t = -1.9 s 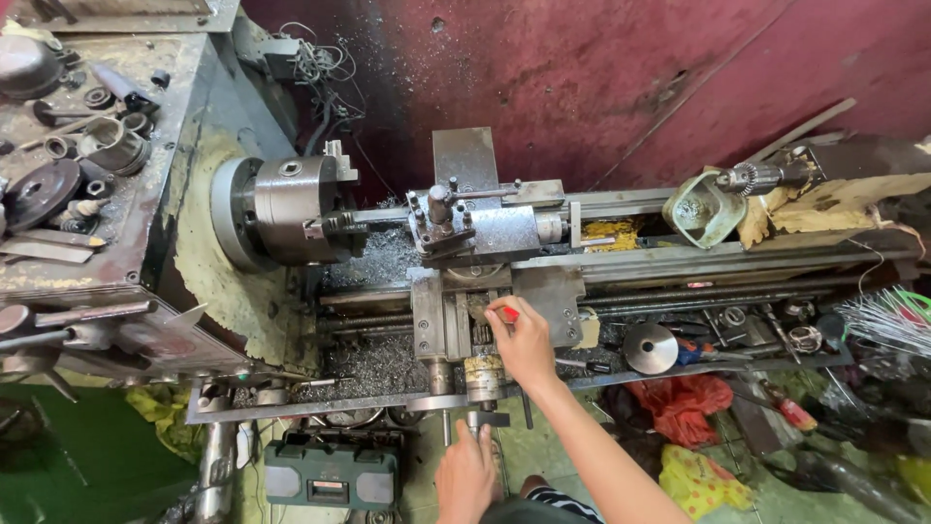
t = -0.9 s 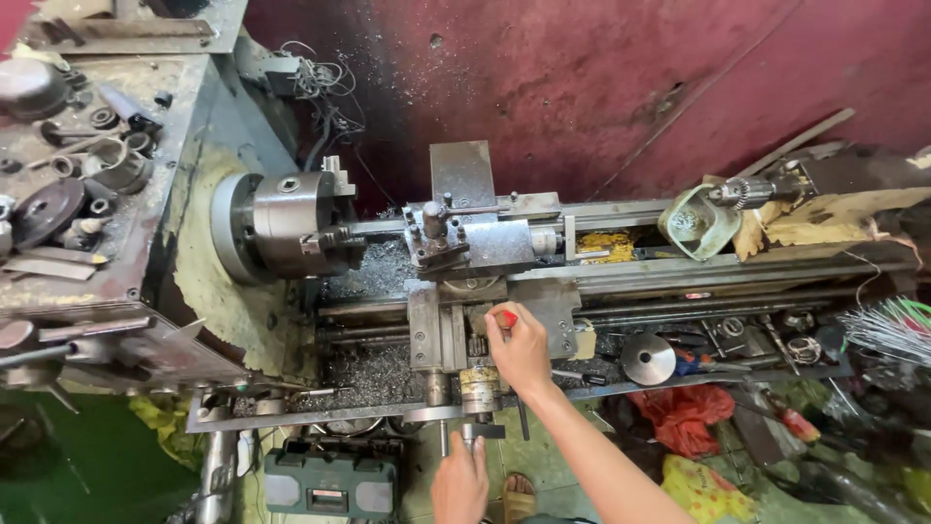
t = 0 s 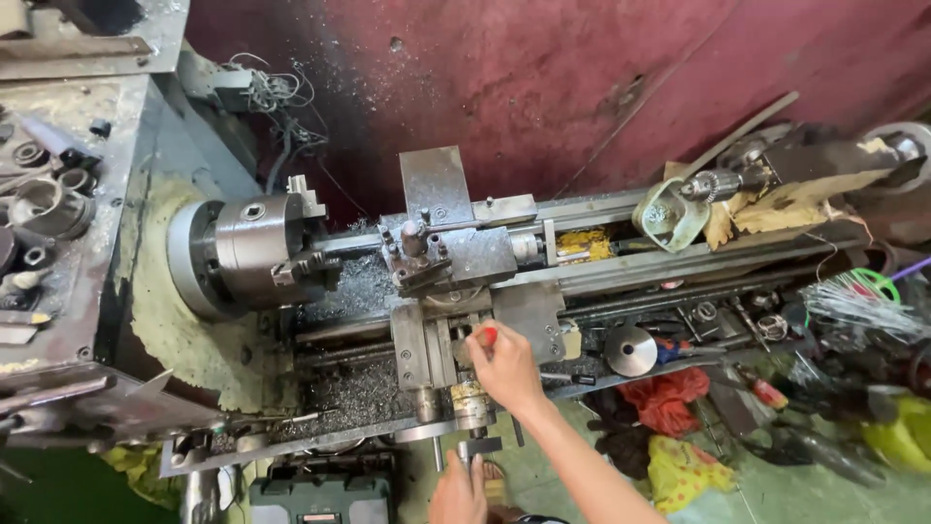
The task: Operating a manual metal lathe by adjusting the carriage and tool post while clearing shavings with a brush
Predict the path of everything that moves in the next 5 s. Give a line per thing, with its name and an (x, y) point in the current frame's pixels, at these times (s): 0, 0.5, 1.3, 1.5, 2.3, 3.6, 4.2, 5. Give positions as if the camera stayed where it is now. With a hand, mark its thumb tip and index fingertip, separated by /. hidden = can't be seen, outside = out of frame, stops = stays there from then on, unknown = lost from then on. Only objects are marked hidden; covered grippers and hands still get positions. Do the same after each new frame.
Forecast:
left hand: (479, 456)/(457, 457) (478, 454)/(450, 448) (480, 456)/(454, 453) (479, 456)/(456, 456) (474, 456)/(459, 469) (472, 448)/(465, 470) stops

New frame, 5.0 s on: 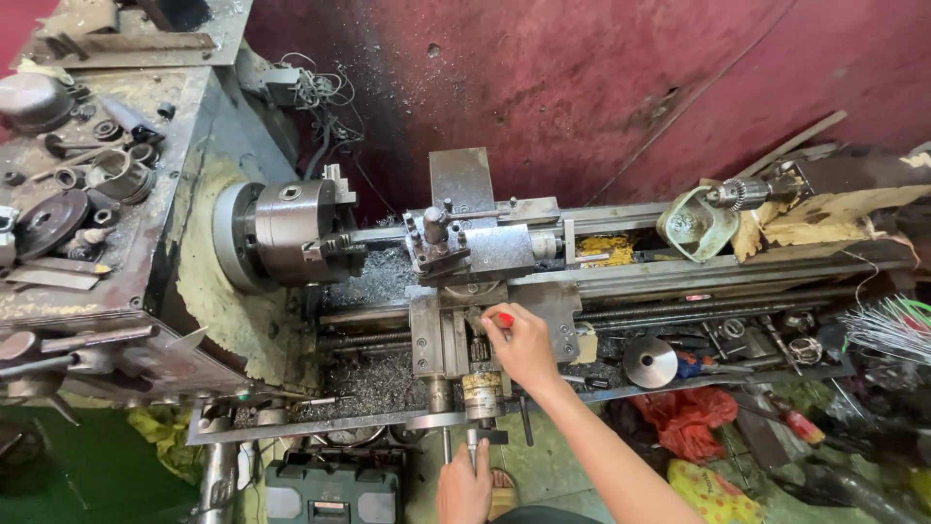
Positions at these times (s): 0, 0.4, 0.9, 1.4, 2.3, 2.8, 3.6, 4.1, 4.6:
small brush with red-tipped wooden handle: (490, 319) (497, 331) (490, 323) (495, 321) (489, 336) (489, 323) (486, 330) (502, 333) (513, 342)
right hand: (484, 320)/(483, 322) (487, 332)/(485, 336) (485, 325)/(485, 327) (486, 321)/(486, 322) (482, 337)/(485, 346) (482, 326)/(485, 329) (479, 333)/(482, 339) (496, 331)/(495, 340) (503, 337)/(507, 349)

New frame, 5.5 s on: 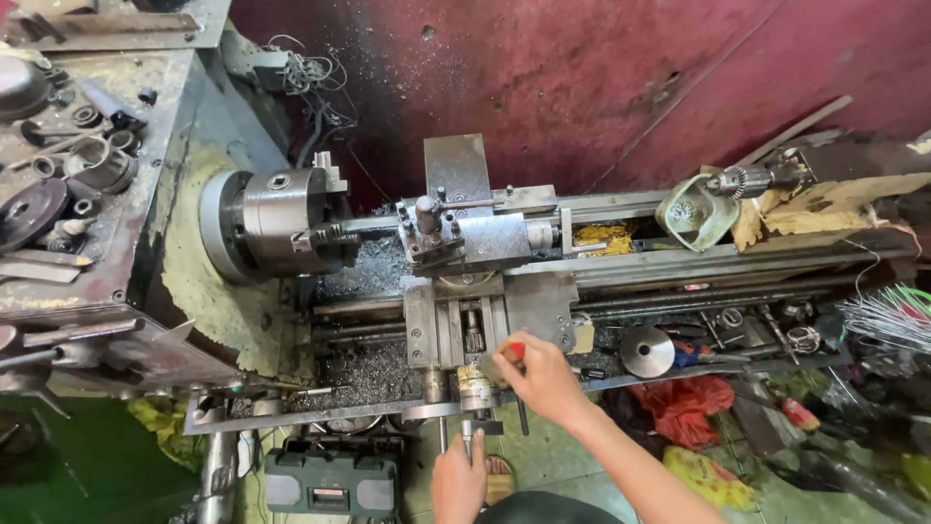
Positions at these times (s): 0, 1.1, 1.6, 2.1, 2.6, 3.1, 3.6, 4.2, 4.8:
small brush with red-tipped wooden handle: (505, 358) (483, 360) (494, 355) (539, 357) (525, 301) (537, 320) (526, 341) (507, 306) (507, 323)
right hand: (496, 357)/(497, 361) (475, 360)/(474, 367) (487, 360)/(480, 356) (531, 357)/(531, 358) (519, 300)/(516, 303) (533, 315)/(530, 321) (514, 339)/(519, 351) (496, 306)/(495, 309) (498, 322)/(498, 325)

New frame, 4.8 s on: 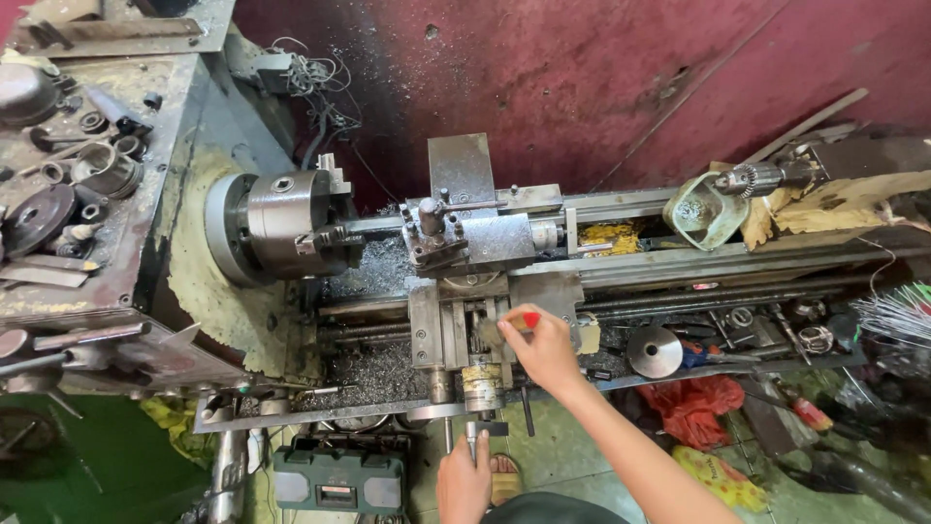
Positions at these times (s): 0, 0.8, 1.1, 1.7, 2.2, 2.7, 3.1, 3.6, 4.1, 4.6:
small brush with red-tipped wooden handle: (511, 325) (512, 316) (495, 308) (497, 310) (502, 311) (520, 299) (516, 301) (509, 304) (519, 300) (504, 316)
left hand: (484, 434)/(475, 456) (483, 434)/(474, 458) (484, 435)/(474, 456) (483, 434)/(475, 458) (482, 436)/(472, 458) (486, 435)/(479, 459) (497, 433)/(505, 465) (526, 429)/(525, 474) stops
right hand: (501, 324)/(502, 327) (506, 310)/(503, 322) (484, 306)/(489, 314) (483, 312)/(491, 311) (493, 312)/(499, 314) (510, 296)/(515, 299) (506, 298)/(512, 300) (500, 300)/(505, 302) (505, 297)/(509, 298) (494, 311)/(497, 312)

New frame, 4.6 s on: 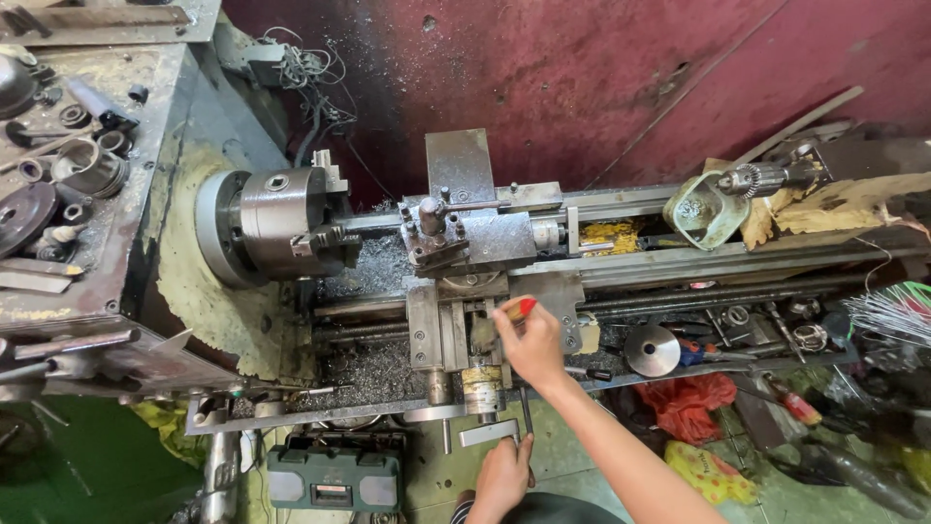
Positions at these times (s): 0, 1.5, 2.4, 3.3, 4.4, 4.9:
small brush with red-tipped wooden handle: (506, 317) (506, 328) (507, 328) (504, 329) (496, 315) (483, 299)
left hand: (531, 435)/(527, 472) (471, 457)/(463, 441) (477, 448)/(467, 455) (475, 449)/(466, 448) (513, 445)/(499, 453) (514, 448)/(499, 457)
right hand: (496, 313)/(498, 313) (497, 326)/(503, 329) (498, 326)/(503, 330) (494, 328)/(499, 330) (487, 313)/(489, 323) (475, 299)/(479, 300)

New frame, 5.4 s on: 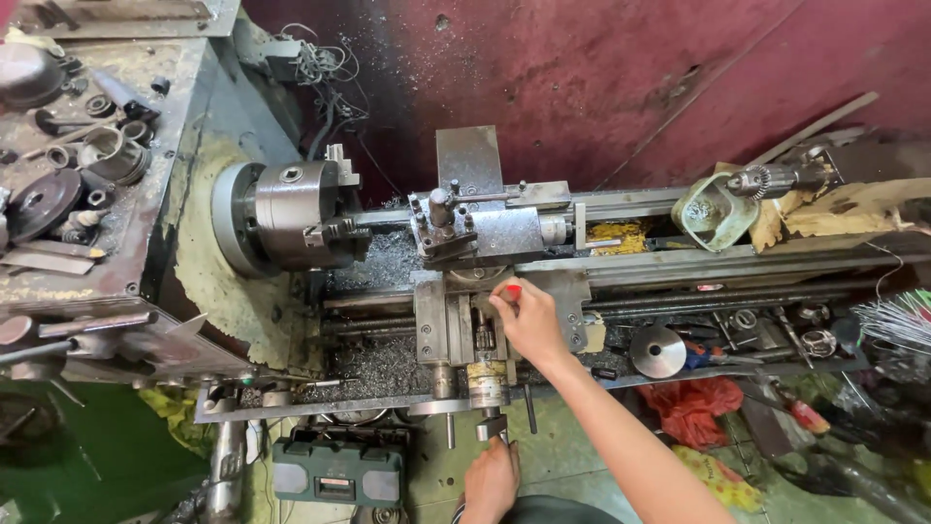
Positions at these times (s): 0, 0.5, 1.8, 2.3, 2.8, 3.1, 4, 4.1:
small brush with red-tipped wooden handle: (502, 297) (503, 295) (480, 305) (502, 296) (498, 313) (510, 337) (513, 316) (494, 302)
left hand: (515, 445)/(501, 453) (513, 446)/(502, 451) (502, 451)/(480, 427) stops
right hand: (492, 299)/(494, 300) (494, 293)/(497, 294) (472, 304)/(472, 302) (496, 301)/(493, 298) (494, 316)/(497, 317) (501, 343)/(505, 343) (506, 321)/(508, 321) (493, 309)/(488, 305)

